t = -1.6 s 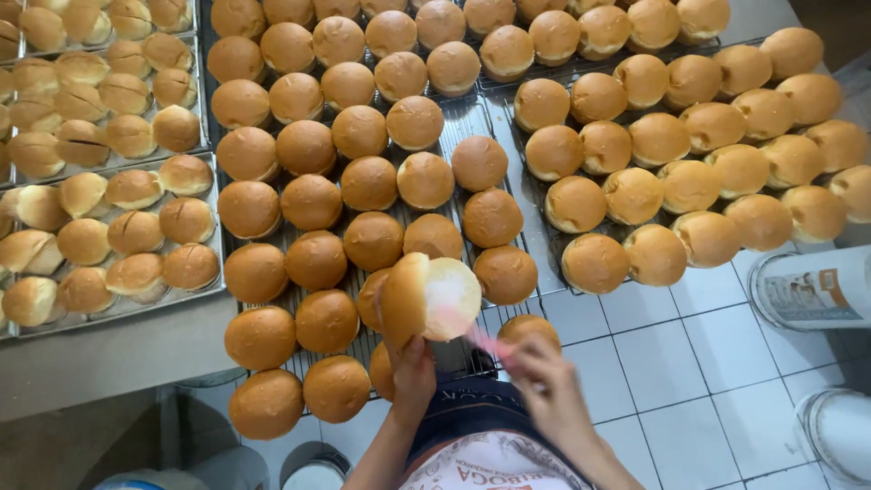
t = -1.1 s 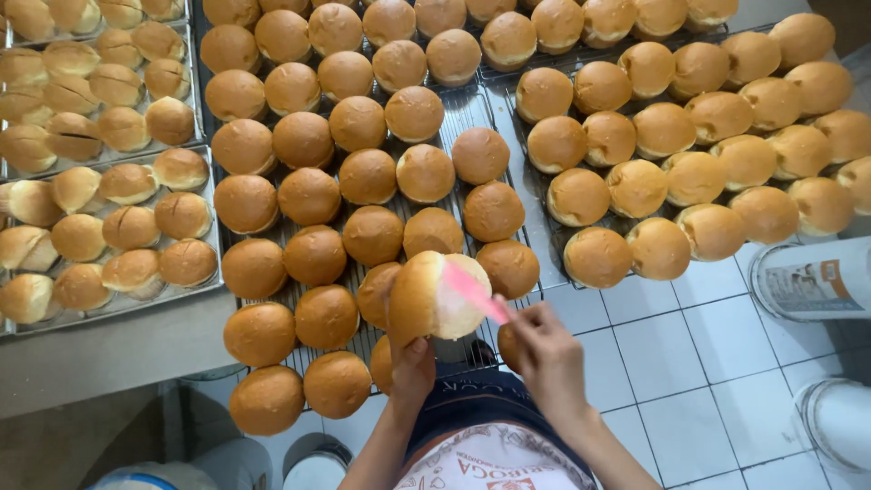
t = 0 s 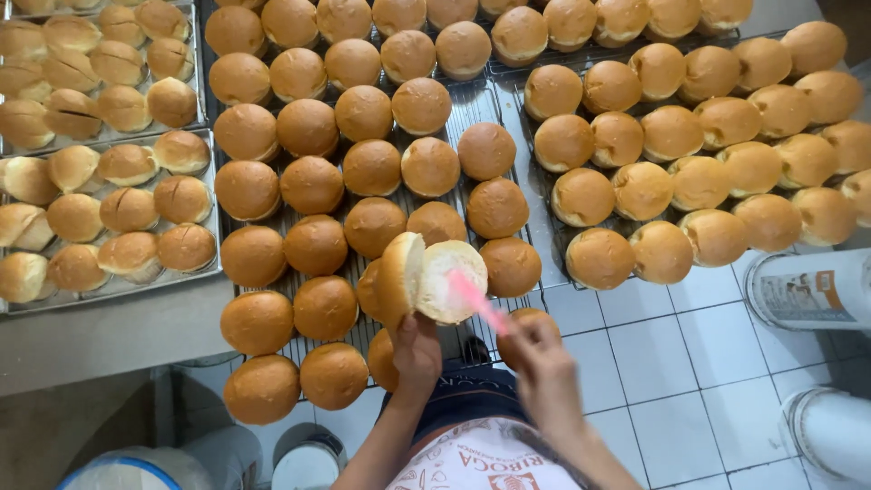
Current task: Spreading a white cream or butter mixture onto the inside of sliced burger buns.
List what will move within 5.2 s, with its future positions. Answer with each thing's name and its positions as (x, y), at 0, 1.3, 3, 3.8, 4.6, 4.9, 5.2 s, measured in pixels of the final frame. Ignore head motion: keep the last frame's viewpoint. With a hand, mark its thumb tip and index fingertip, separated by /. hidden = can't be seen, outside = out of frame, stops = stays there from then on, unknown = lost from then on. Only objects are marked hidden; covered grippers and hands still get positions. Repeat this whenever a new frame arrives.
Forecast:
pink spatula: (485, 306) (233, 423) outside outside (595, 374) (661, 365) (648, 354)
sliced burger bun: (430, 282) outside outside outside outside (548, 428) (588, 428)
left hand: (412, 320)/(400, 280) outside outside outside (397, 424)/(371, 392) (521, 374)/(473, 345) (546, 376)/(517, 349)
right hand: (517, 357)/(499, 324) (263, 455)/(242, 430) outside outside (620, 420)/(610, 410) (656, 396)/(644, 371) (638, 380)/(633, 357)

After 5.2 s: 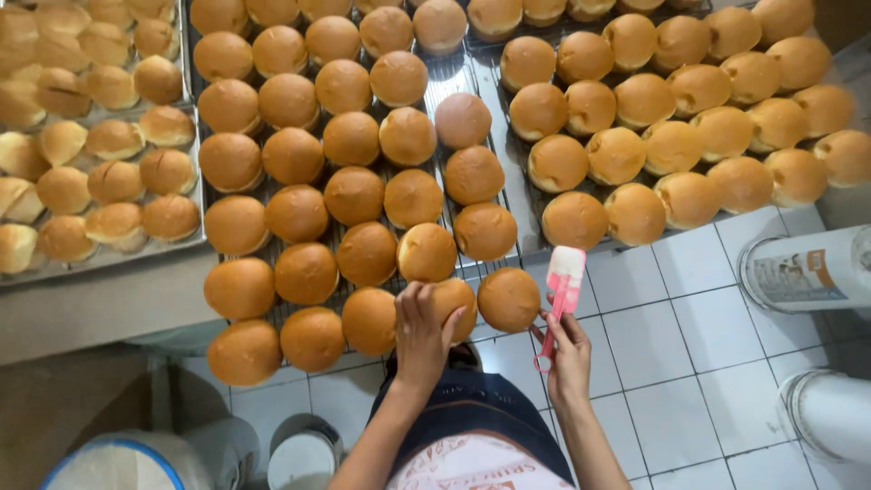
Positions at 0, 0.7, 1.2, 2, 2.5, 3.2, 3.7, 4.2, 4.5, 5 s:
pink spatula: (561, 294) (565, 292) (557, 295) (519, 275) (470, 312) (464, 313) (505, 290) (604, 324) (561, 313) (545, 301)
sliced burger bun: (509, 299) (509, 299) (507, 301) (458, 257) (443, 261) (444, 268) (454, 276) (511, 309) (500, 301) (488, 305)
left hand: (462, 311)/(432, 284) (441, 254)/(426, 227) (523, 321)/(487, 265) (410, 276)/(430, 236) (409, 283)/(412, 254) (406, 296)/(398, 256) (415, 300)/(413, 257) (517, 300)/(512, 274) (506, 297)/(490, 266) (509, 251)/(484, 209)
right hand: (551, 317)/(550, 300) (554, 313)/(551, 296) (544, 316)/(544, 299) (511, 307)/(502, 292) (503, 348)/(491, 319) (499, 347)/(481, 315) (524, 327)/(520, 301) (590, 351)/(584, 332) (551, 338)/(548, 320) (533, 325)/(529, 308)

